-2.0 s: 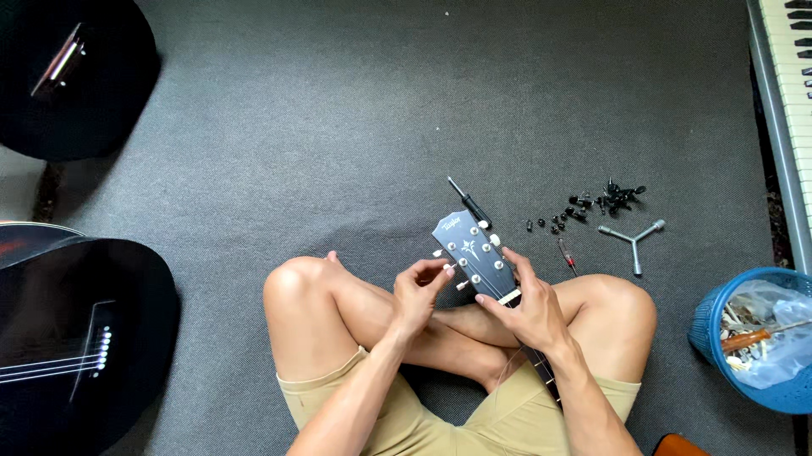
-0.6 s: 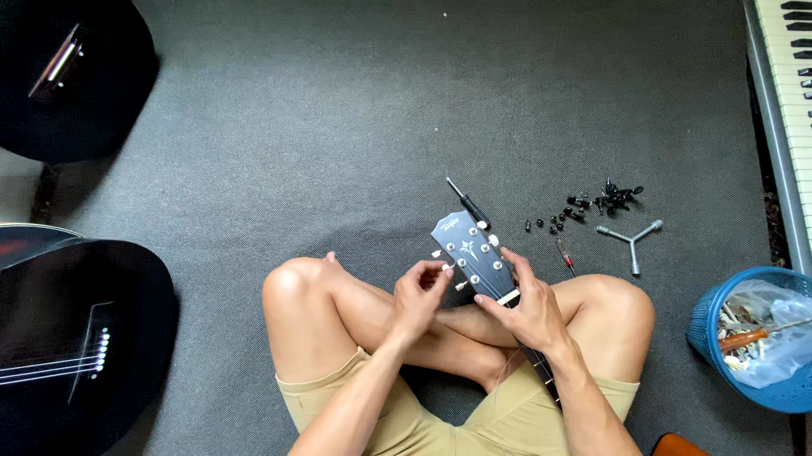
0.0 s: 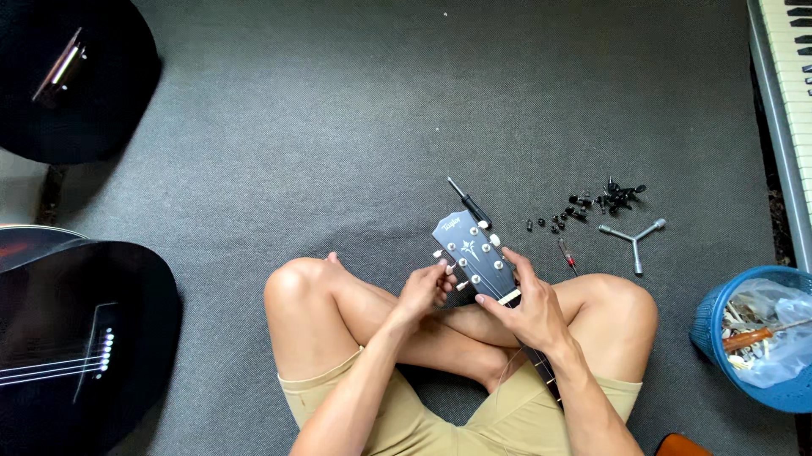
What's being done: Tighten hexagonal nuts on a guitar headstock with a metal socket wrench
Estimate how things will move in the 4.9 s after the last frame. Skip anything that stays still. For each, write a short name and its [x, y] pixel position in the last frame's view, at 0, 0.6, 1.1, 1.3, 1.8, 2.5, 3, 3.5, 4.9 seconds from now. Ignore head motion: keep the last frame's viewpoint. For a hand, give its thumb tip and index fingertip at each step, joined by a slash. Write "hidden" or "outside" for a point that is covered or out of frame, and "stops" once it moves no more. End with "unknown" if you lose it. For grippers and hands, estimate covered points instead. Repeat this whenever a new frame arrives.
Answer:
left hand: [445, 260]/[455, 279] [450, 268]/[448, 276] [454, 270]/[447, 272] [446, 261]/[457, 284] [454, 272]/[451, 267] [450, 263]/[454, 282] [452, 272]/[446, 275] [455, 266]/[455, 260] [455, 263]/[457, 261]

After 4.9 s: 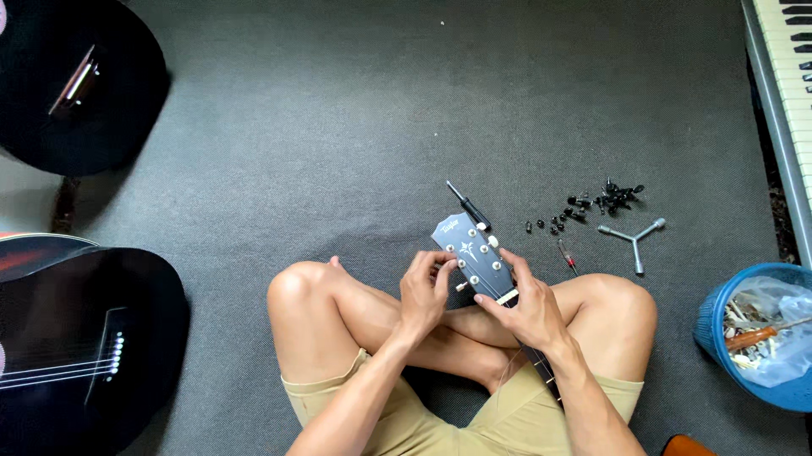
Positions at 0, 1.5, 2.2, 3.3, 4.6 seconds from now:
left hand: [452, 261]/[454, 259] [456, 269]/[448, 250] [452, 269]/[444, 249] [461, 269]/[462, 255] [461, 272]/[442, 245]
right hand: [478, 299]/[502, 249] [477, 303]/[497, 252] [469, 292]/[457, 263] [480, 273]/[472, 255] [475, 262]/[463, 259]

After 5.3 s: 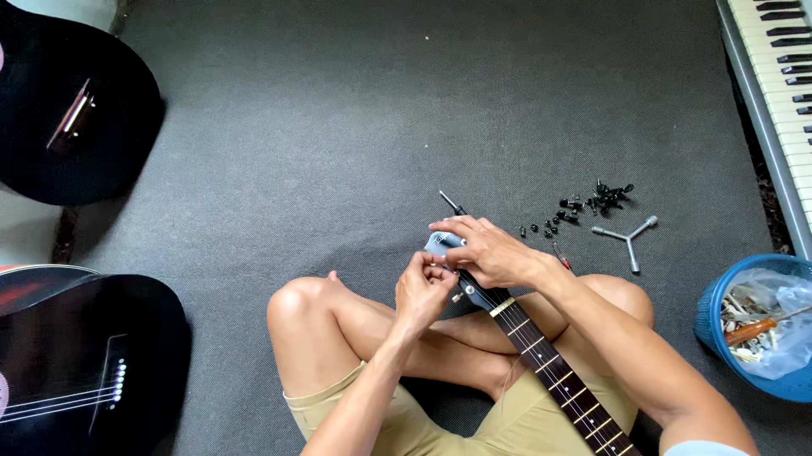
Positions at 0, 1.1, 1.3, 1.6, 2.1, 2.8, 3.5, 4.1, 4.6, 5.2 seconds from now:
acoustic guitar with dark headstock: [481, 290] [477, 288] [478, 287] [476, 289] [472, 274] [473, 277] [475, 286] [474, 285] [477, 276] [476, 277]
left hand: [453, 279]/[444, 264] [450, 278]/[450, 286] [446, 276]/[447, 284] [449, 279]/[450, 285] [451, 272]/[446, 283] [451, 277]/[451, 279] [454, 269]/[449, 273] [444, 293]/[443, 300] [415, 263]/[416, 284] [430, 266]/[436, 278]
right hand: [456, 265]/[456, 270] [469, 259]/[463, 272] [471, 262]/[463, 272] [470, 265]/[461, 272] [457, 280]/[458, 269] [457, 275]/[454, 271] [465, 267]/[464, 263] [470, 275]/[463, 276] [514, 260]/[505, 255] [503, 263]/[499, 251]

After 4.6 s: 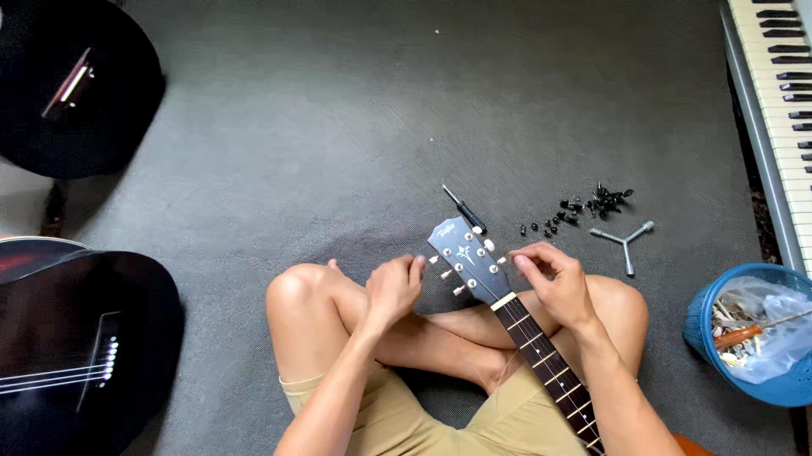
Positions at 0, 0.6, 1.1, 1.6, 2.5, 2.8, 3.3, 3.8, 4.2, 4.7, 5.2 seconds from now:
left hand: [419, 257]/[419, 278] [432, 262]/[437, 274] [431, 260]/[428, 261] [428, 255]/[440, 275] [429, 252]/[437, 278] [431, 257]/[436, 275] [429, 253]/[428, 274] [431, 259]/[429, 273] [431, 259]/[427, 269] [429, 264]/[425, 267] [427, 253]/[435, 274]
right hand: [519, 259]/[510, 254] [506, 262]/[502, 250] [507, 260]/[502, 248] [507, 261]/[502, 250] [507, 261]/[501, 248] [493, 276]/[501, 250] [489, 288]/[497, 282] [486, 292]/[493, 294] stops

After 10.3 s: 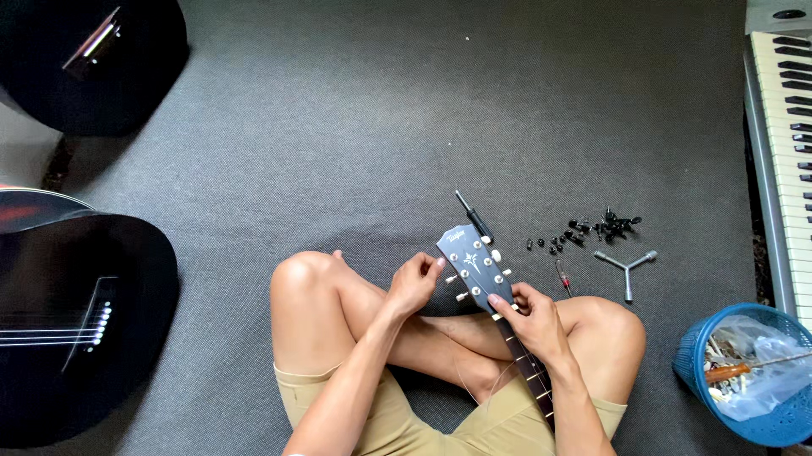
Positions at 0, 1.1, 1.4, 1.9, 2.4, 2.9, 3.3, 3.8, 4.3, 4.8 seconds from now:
left hand: [442, 260]/[437, 274] [442, 261]/[435, 269] [440, 255]/[442, 276] [444, 264]/[436, 267] [444, 265]/[437, 266] [444, 261]/[441, 270] [447, 269]/[440, 261] [444, 259]/[445, 271] [448, 266]/[438, 252] [449, 266]/[449, 262]
right hand: [494, 300]/[499, 302] [493, 300]/[499, 301] [492, 299]/[497, 300] [494, 300]/[498, 300] [493, 300]/[499, 301] [493, 299]/[498, 300] [492, 299]/[498, 301] [492, 300]/[497, 301] [493, 300]/[510, 285] [458, 267]/[465, 260]

